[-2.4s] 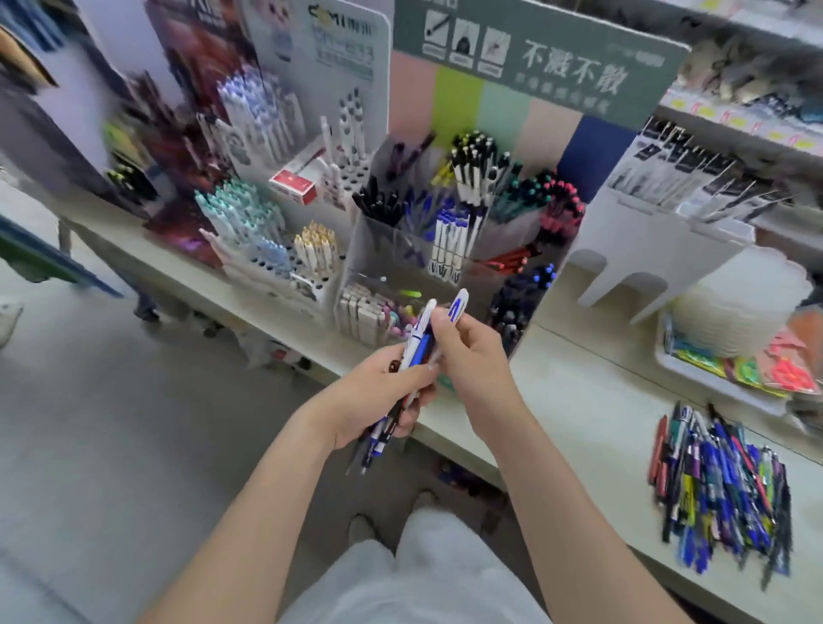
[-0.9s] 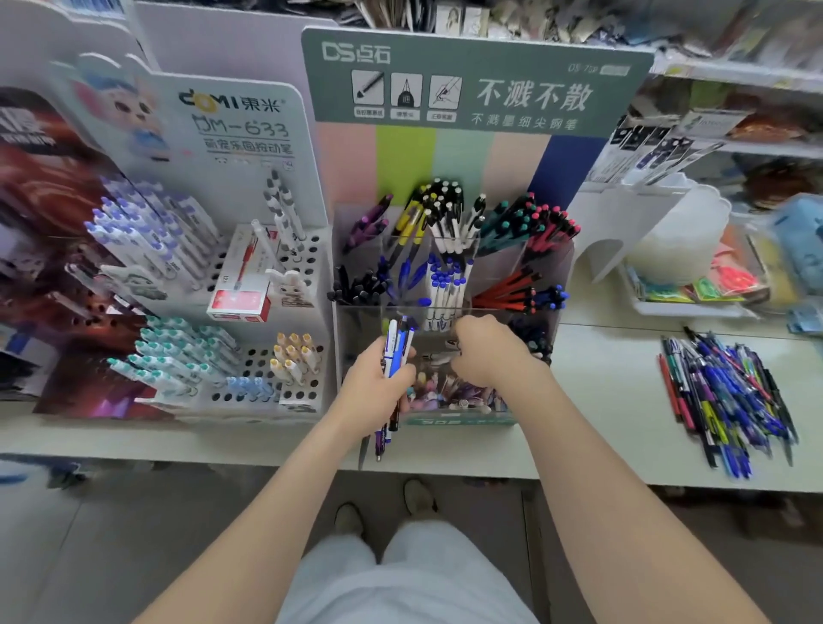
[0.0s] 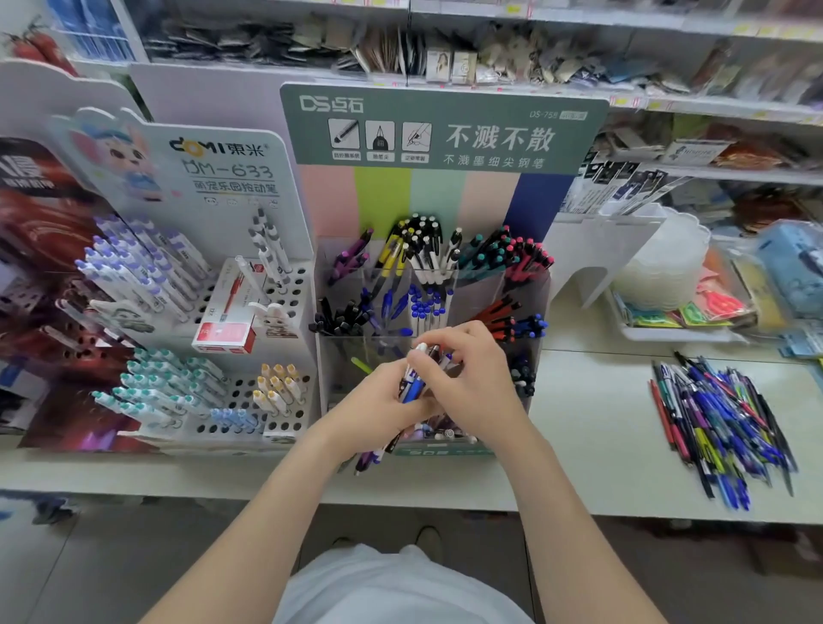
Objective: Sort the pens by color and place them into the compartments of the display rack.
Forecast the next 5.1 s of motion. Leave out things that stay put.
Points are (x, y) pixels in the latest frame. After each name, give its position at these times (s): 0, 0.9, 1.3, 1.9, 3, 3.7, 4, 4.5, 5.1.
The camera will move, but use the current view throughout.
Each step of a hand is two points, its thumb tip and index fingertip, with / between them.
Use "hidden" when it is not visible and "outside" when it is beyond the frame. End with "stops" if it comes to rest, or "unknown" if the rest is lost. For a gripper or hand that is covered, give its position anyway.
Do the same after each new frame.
bunch of assorted pens: (396, 409) (377, 399) (382, 407) (362, 393) (379, 421) (373, 391) (376, 376) (375, 335) (430, 326)
white pen with blue trim: (411, 373) (410, 387) (419, 398) (460, 349) hidden hidden hidden hidden hidden
pink and black pen: hidden hidden hidden hidden hidden (385, 362) (390, 347) (415, 314) (610, 249)
orange-red pen: hidden (387, 393) (402, 382) (372, 371) (415, 394) (376, 366) (380, 351) (364, 305) (421, 291)
black pen: hidden hidden hidden hidden hidden (370, 422) (372, 407) (380, 363) (405, 362)
purple and black pen: hidden (369, 433) (369, 447) (363, 429) (366, 450) (380, 425) (385, 420) (396, 361) (442, 343)
blue and black pen: hidden (383, 354) (395, 362) (355, 351) (396, 382) (363, 357) (366, 345) (353, 308) (416, 297)
left hand: (444, 398)/(442, 393) (412, 345)/(423, 378) (423, 367)/(426, 396) (378, 344)/(395, 353) (404, 417)/(431, 405) (387, 367)/(397, 336) (390, 347)/(400, 322) (377, 300)/(380, 275) (424, 274)/(438, 271)
right hand: (415, 353)/(413, 343) (421, 345)/(434, 339) (428, 346)/(408, 368) (492, 333)/(481, 336) (466, 312)/(461, 321) (455, 372)/(442, 359) (438, 339)/(433, 351) (441, 344)/(433, 336) (641, 265)/(635, 256)

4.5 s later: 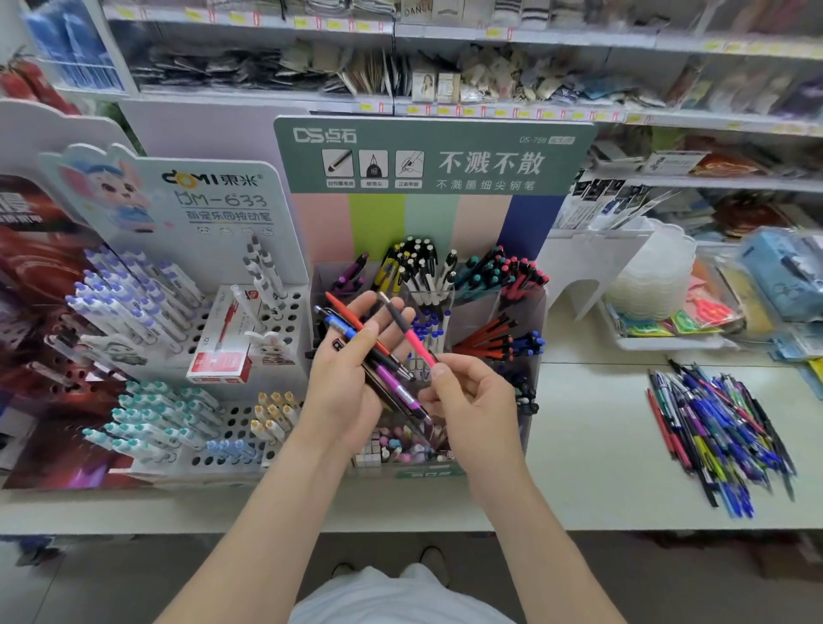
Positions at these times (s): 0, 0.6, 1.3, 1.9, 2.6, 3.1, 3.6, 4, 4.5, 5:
bunch of assorted pens: (374, 360) (429, 349) (429, 354) (419, 377) (357, 338) (308, 357) (292, 339) hidden hidden hidden
pink and black pen: (414, 338) (604, 269) hidden hidden hidden hidden hidden hidden hidden hidden
orange-red pen: (363, 331) (419, 314) (423, 324) (507, 326) hidden hidden hidden hidden hidden hidden
black pen: (381, 389) (405, 387) (434, 385) (428, 407) (393, 337) (366, 282) hidden hidden hidden hidden
purple and black pen: (396, 386) (442, 366) (442, 370) (429, 390) (370, 382) (325, 376) (320, 358) (398, 261) (347, 271) hidden
blue and black pen: (351, 335) (414, 320) (412, 322) (403, 334) (346, 316) (283, 324) (264, 320) (305, 318) (331, 304) (572, 309)
left hand: (376, 325)/(377, 299) (421, 298)/(435, 294) (429, 324)/(439, 298) (410, 317)/(427, 313) (374, 315)/(356, 319) (296, 340)/(298, 313) (290, 332)/(274, 310) (303, 305)/(311, 298) (328, 291)/(337, 288) (450, 346)/(462, 323)
right hand: (442, 368)/(433, 360) (636, 285)/(630, 276) (459, 349)/(455, 345) (544, 303)/(533, 311) (369, 380)/(377, 373) (355, 296)/(366, 308) (344, 317)/(348, 327) (435, 251)/(420, 256) (365, 261)/(362, 257) (595, 314)/(583, 302)

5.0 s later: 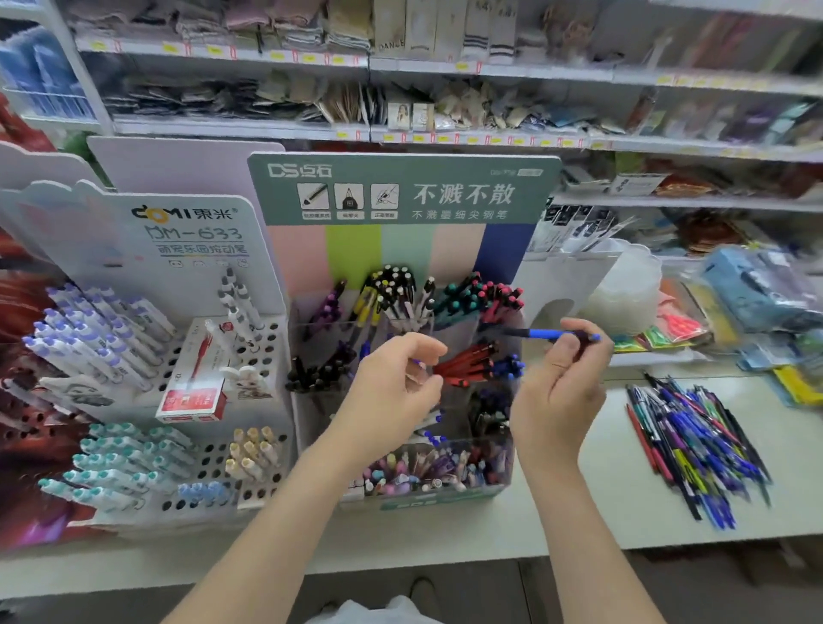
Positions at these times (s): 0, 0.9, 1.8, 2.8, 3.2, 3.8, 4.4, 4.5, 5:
handful of mixed-color pens: (652, 440) (652, 440) (652, 440) (652, 440) (652, 440) (642, 433) (624, 441) (618, 441) (605, 439)
white pen with blue clip: hidden hidden hidden hidden (639, 415) (639, 415) (609, 401) (606, 401) (593, 397)
lime green pen: hidden hidden hidden hidden hidden hidden (660, 449) (648, 445) (633, 444)
purple and black pen: hidden hidden hidden (676, 438) (676, 438) hidden hidden hidden (640, 447)
left hand: (432, 375)/(443, 352) (542, 427)/(548, 419) (726, 510)/(710, 496) (649, 431)/(648, 442) (647, 436)/(645, 438) (630, 421)/(618, 412) (639, 424)/(605, 411) (634, 422)/(600, 411) (605, 419)/(589, 411)
right hand: (572, 340)/(560, 328) (581, 438)/(568, 420) (763, 562)/(737, 542) (701, 460)/(717, 472) (698, 486)/(695, 490) (674, 437)/(679, 442) (684, 513)/(680, 485) (672, 513)/(670, 481) (674, 504)/(674, 488)

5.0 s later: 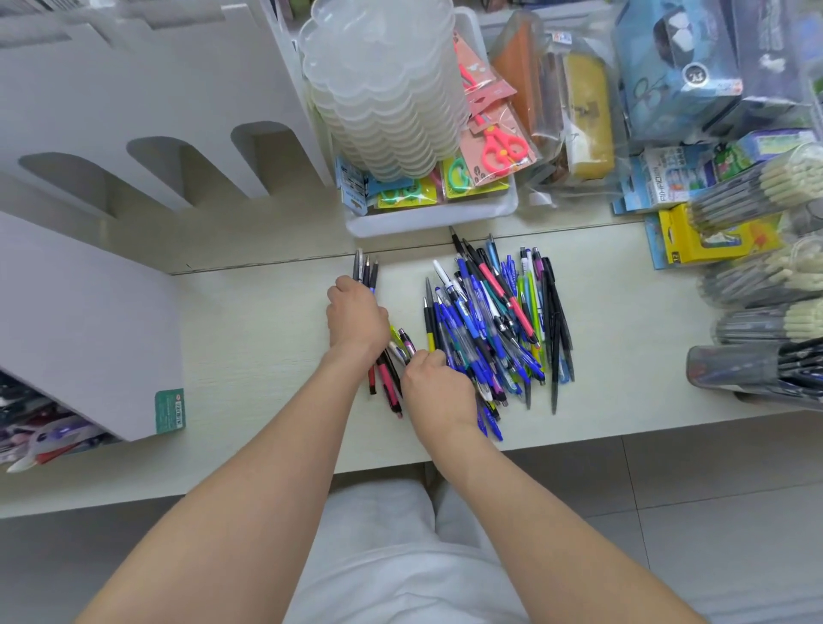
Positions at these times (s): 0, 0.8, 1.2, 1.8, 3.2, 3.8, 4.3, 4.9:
handful of mixed-color pens: (373, 332) (299, 337) (297, 353) (384, 328) (507, 318) (357, 404) outside outside
white pen with blue clip: (359, 277) (288, 296) (276, 314) (353, 273) (503, 271) (335, 347) outside outside
lime green pen: (397, 341) (370, 346) (380, 362) hidden hidden hidden hidden hidden
purple and black pen: (408, 344) (383, 348) (392, 360) (418, 314) (557, 282) (382, 373) hidden hidden
left hand: (365, 310)/(351, 297) (300, 327)/(295, 311) (300, 328)/(308, 331) (361, 272)/(406, 299) (561, 313)/(556, 308) (395, 413)/(391, 397) outside outside
right hand: (426, 413)/(428, 396) (368, 400)/(396, 386) (410, 380)/(414, 375) (392, 335)/(415, 345) (602, 293)/(551, 280) (344, 412)/(347, 334) outside outside

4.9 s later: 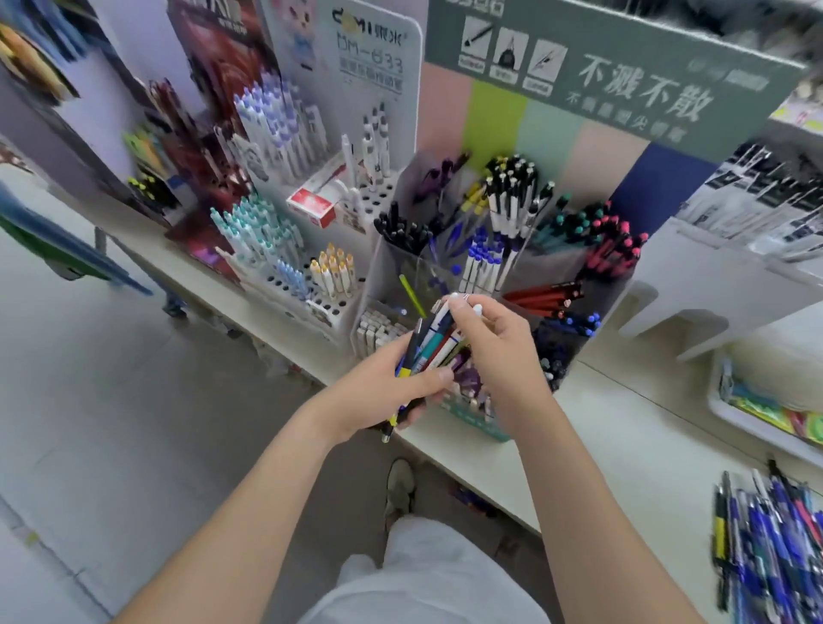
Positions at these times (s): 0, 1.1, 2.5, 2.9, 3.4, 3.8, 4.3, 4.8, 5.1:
handful of mixed-color pens: (422, 363) (366, 310) (390, 306) (395, 300) (395, 303) (406, 298) (405, 305) (362, 296) (358, 293)
white pen with blue clip: (453, 337) (415, 309) (453, 317) hidden hidden hidden hidden hidden hidden
lime green pen: hidden hidden hidden hidden hidden (420, 306) (423, 316) (438, 282) (422, 309)
purple and black pen: hidden (375, 328) (413, 301) (417, 299) (417, 303) (433, 311) (429, 321) (387, 299) (380, 296)
teal and black pen: (432, 347) (378, 298) (402, 286) (407, 283) (403, 282) (416, 279) (415, 290) (372, 281) (364, 278)
left hand: (452, 371)/(445, 367) (377, 318)/(384, 335) (410, 295)/(409, 308) (415, 292)/(417, 311) (410, 291)/(421, 317) (424, 290)/(439, 299) (423, 307)/(442, 318) (379, 300)/(395, 286) (375, 295)/(396, 279)
right hand: (457, 299)/(442, 310) (459, 268)/(433, 272) (481, 325)/(482, 311) (449, 311)/(477, 308) (473, 300)/(481, 293) (454, 269)/(447, 271) (452, 280)/(472, 269) (456, 278)/(456, 260) (440, 320)/(444, 300)

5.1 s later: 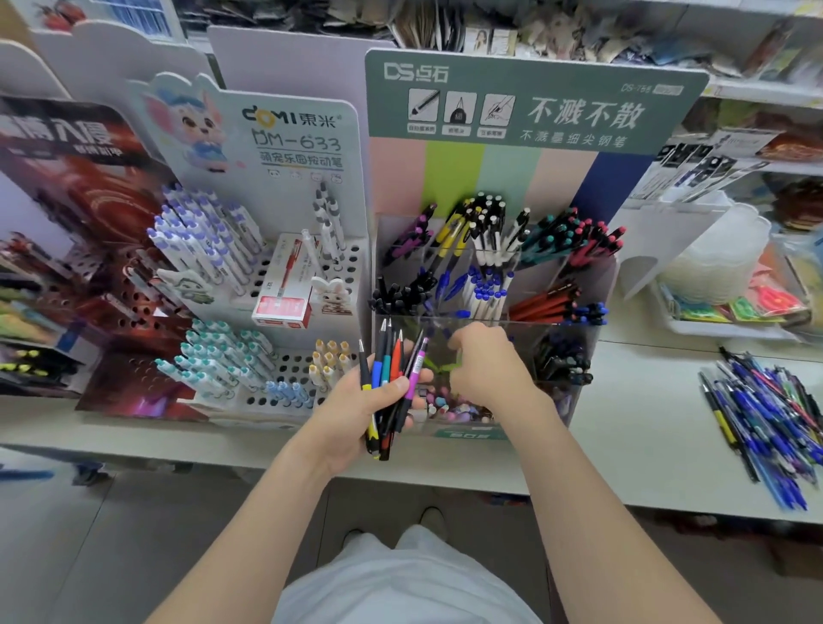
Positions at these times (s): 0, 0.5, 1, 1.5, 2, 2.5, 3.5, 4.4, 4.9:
handful of mixed-color pens: (388, 386) (414, 379) (453, 369) (460, 340) (411, 294) (429, 323) (467, 337) (474, 323) (448, 348)
purple and black pen: (413, 378) (439, 374) (490, 369) (540, 313) (438, 191) hidden hidden hidden hidden
teal and black pen: (387, 368) (410, 364) (452, 344) (461, 323) (406, 276) (430, 306) (592, 241) (572, 220) (571, 217)
left hand: (410, 381)/(417, 353) (435, 378)/(442, 363) (474, 363)/(487, 364) (484, 333)/(487, 327) (441, 284)/(437, 293) (459, 315)/(462, 308) (497, 337)/(514, 335) (497, 323)/(515, 300) (461, 347)/(488, 315)
right hand: (470, 371)/(457, 348) (476, 325)/(462, 329) (484, 322)/(490, 316) (579, 277)/(561, 276) (443, 184)/(438, 182) (438, 280)/(443, 241) (623, 228)/(602, 213) (571, 207)/(572, 199) (538, 278)/(535, 275)

